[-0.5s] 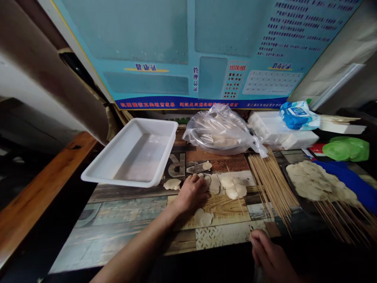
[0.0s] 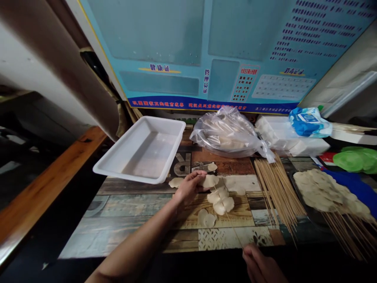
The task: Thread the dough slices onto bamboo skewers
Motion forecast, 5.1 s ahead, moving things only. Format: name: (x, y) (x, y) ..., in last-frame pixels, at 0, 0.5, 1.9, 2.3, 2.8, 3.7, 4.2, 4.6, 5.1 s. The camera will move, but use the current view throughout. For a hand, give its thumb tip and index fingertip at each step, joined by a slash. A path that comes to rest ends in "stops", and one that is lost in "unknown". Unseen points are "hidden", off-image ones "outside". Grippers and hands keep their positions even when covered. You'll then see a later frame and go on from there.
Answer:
bamboo skewer with dough slices: (236, 211) (227, 217) (227, 215) (228, 215) (227, 214) (246, 205) (241, 207) (236, 215) (227, 212)
pale dough slice: (226, 190) (219, 196) (221, 194) (222, 195) (221, 196) (239, 190) (235, 196) (229, 202) (221, 200)
pale dough slice: (210, 182) (207, 180) (217, 183) (219, 187) (220, 187) (234, 183) (232, 189) (224, 193) (216, 192)
pale dough slice: hidden hidden (210, 179) (210, 179) (212, 180) (216, 182) (225, 188) (215, 186) (214, 176)
left hand: (207, 175)/(206, 175) (209, 177)/(209, 174) (215, 186)/(212, 177) (220, 192)/(219, 186) (219, 191)/(219, 187) (214, 190)/(217, 188) (220, 180)/(220, 182) (212, 179)/(210, 179) (212, 175)/(211, 174)

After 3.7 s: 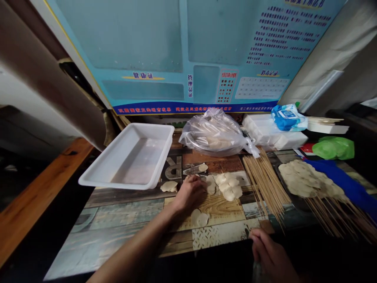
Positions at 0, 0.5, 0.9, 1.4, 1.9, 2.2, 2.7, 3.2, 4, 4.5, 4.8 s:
bamboo skewer with dough slices: (236, 200) (232, 203) (227, 210) (219, 209) (222, 207) (223, 207) (224, 204) (221, 207) stops
pale dough slice: (229, 186) (226, 192) (220, 199) (212, 198) (215, 196) (216, 196) (218, 193) (216, 198) stops
pale dough slice: (224, 180) (223, 186) (215, 191) (207, 191) (210, 189) (212, 189) (213, 187) (211, 193) (213, 192) (213, 193) (212, 195)
pale dough slice: (204, 180) (212, 186) (203, 184) (201, 175) (204, 176) (204, 177) (203, 177) (201, 181) (206, 180) (207, 181) (209, 184)
left hand: (205, 189)/(208, 187) (210, 179)/(210, 181) (202, 179)/(201, 179) (201, 175)/(200, 174) (204, 178)/(203, 175) (204, 181)/(204, 178) (207, 182)/(205, 178) (208, 183)/(208, 182) (212, 189)/(212, 183) (209, 185)/(212, 184) (211, 188)/(214, 185)
right hand: (252, 236)/(249, 244) (245, 232)/(243, 242) (244, 238)/(242, 251) (239, 237)/(236, 249) (241, 237)/(238, 246) (243, 237)/(238, 240) (243, 236)/(237, 230) (241, 238)/(235, 235) (241, 234)/(237, 242) stops

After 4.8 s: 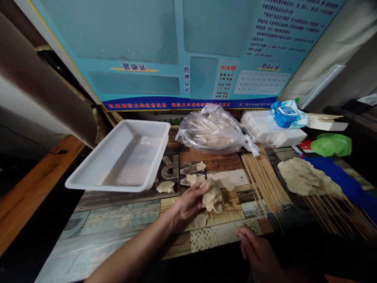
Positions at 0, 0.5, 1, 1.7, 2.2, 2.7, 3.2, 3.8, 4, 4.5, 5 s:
bamboo skewer with dough slices: (219, 207) (218, 206) (221, 204) (270, 188) (312, 185) (307, 186) stops
pale dough slice: (214, 200) (215, 197) (217, 196) (269, 181) (308, 180) hidden hidden hidden hidden hidden hidden
pale dough slice: (211, 195) (208, 192) (211, 190) (263, 173) (304, 173) hidden hidden hidden hidden hidden hidden
pale dough slice: (207, 186) (203, 186) (206, 184) (258, 164) (298, 166) hidden hidden hidden hidden hidden hidden
bamboo skewer: hidden hidden hidden hidden hidden hidden (277, 169) (217, 206) stops
pale dough slice: hidden hidden hidden (200, 183) (200, 183) (200, 183) (201, 184) (200, 175) (200, 175) (198, 173) (201, 179)
left hand: (210, 189)/(212, 185) (222, 206)/(221, 202) (218, 200)/(217, 195) (215, 195)/(215, 188) (216, 197)/(213, 189) (200, 179)/(199, 176) (200, 185)/(199, 186) (197, 174)/(198, 173) (196, 174)/(197, 173) (196, 173)/(196, 171) (201, 179)/(203, 176)
right hand: (240, 235)/(238, 244) (235, 233)/(233, 243) (239, 233)/(236, 240) (294, 219)/(283, 217) (335, 194)/(332, 193) (273, 197)/(272, 199) (281, 200)/(277, 195) (238, 239)/(226, 234) (237, 238)/(226, 233) (240, 239)/(231, 237) (241, 238)/(232, 239)

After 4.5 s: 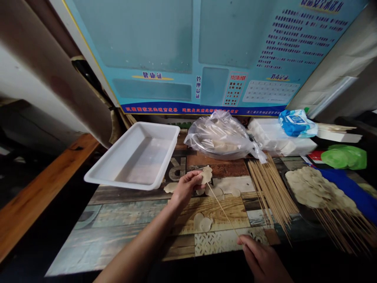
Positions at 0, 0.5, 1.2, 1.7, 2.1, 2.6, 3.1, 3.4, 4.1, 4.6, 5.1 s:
bamboo skewer: (224, 211) (224, 211) (225, 212) (232, 205) (272, 218) (291, 204) (225, 211) stops
pale dough slice: (205, 176) (208, 182) (207, 181) (205, 176) (208, 179) (208, 180) (210, 182) (210, 183) (212, 185) (216, 189) (220, 193)
left hand: (203, 176)/(203, 174) (208, 182)/(209, 180) (203, 177)/(203, 175) (203, 177)/(203, 174) (204, 179)/(204, 176) (205, 180)/(204, 177) (208, 181)/(208, 179) (207, 181)/(208, 180) (211, 186)/(210, 182) (215, 192)/(213, 187) (220, 197)/(216, 182)
right hand: (245, 247)/(235, 244) (245, 245)/(236, 246) (247, 244)/(239, 247) (247, 240)/(245, 253) (272, 217)/(265, 220) (292, 197)/(289, 195) (239, 233)/(228, 229) (237, 233)/(226, 231) (239, 234)/(229, 231) (239, 231)/(228, 230) (238, 232)/(229, 234)

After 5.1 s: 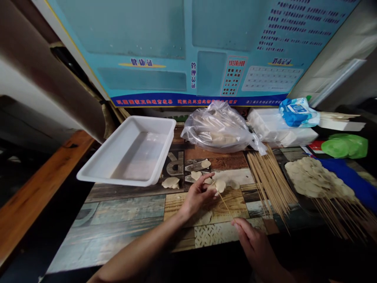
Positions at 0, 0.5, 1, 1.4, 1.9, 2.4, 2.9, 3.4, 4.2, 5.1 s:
bamboo skewer: (226, 206) (236, 203) (228, 205) (226, 206) (226, 206) (228, 206) (229, 207) (228, 208) (235, 207) (235, 207)
pale dough slice: (219, 186) (232, 196) (224, 204) (222, 203) (222, 202) (223, 199) (222, 200) (222, 201) (238, 211) (238, 212)
pale dough slice: (212, 189) (215, 186) (208, 180) (213, 178) (214, 180) (213, 180) (219, 187) (217, 188) (232, 201) (232, 202)
left hand: (219, 191)/(215, 175) (212, 191)/(214, 186) (206, 176)/(204, 177) (211, 179)/(209, 177) (212, 181)/(210, 178) (212, 183)/(210, 178) (222, 192)/(220, 189) (223, 194)/(222, 193) (215, 186)/(216, 187) (215, 186)/(214, 188)
right hand: (238, 224)/(228, 226) (246, 220)/(238, 222) (241, 228)/(234, 233) (238, 226)/(232, 232) (238, 226)/(231, 228) (239, 223)/(232, 224) (238, 222)/(231, 223) (236, 224)/(230, 225) (244, 222)/(237, 224) (245, 225)/(238, 224)

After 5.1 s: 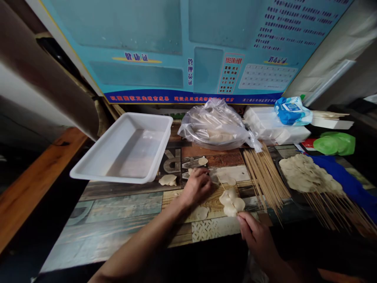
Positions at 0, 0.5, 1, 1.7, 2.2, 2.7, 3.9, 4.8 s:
bamboo skewer: (232, 202) (225, 205) (226, 203) (226, 203) (227, 204) (231, 204) (225, 207) (227, 205)
pale dough slice: (229, 197) (222, 202) (223, 200) (223, 198) (224, 199) (228, 199) (222, 202) (224, 200)
pale dough slice: (209, 179) (208, 175) (210, 176) (213, 179) (222, 190) (224, 192) (217, 195) (219, 194)
pale dough slice: (191, 171) (191, 171) (191, 171) (191, 171) (191, 171) (191, 171) (205, 178) (210, 181)
left hand: (212, 182)/(211, 184) (206, 172)/(204, 172) (209, 176)/(208, 172) (210, 179)/(209, 176) (219, 190)/(218, 180) (208, 183)/(210, 181) (206, 176)/(206, 175) (211, 181)/(210, 179)
right hand: (241, 219)/(234, 219) (236, 221)/(230, 225) (236, 219)/(229, 220) (237, 218)/(231, 217) (236, 218)/(230, 217) (240, 219)/(234, 217) (236, 220)/(229, 225) (238, 219)/(231, 216)

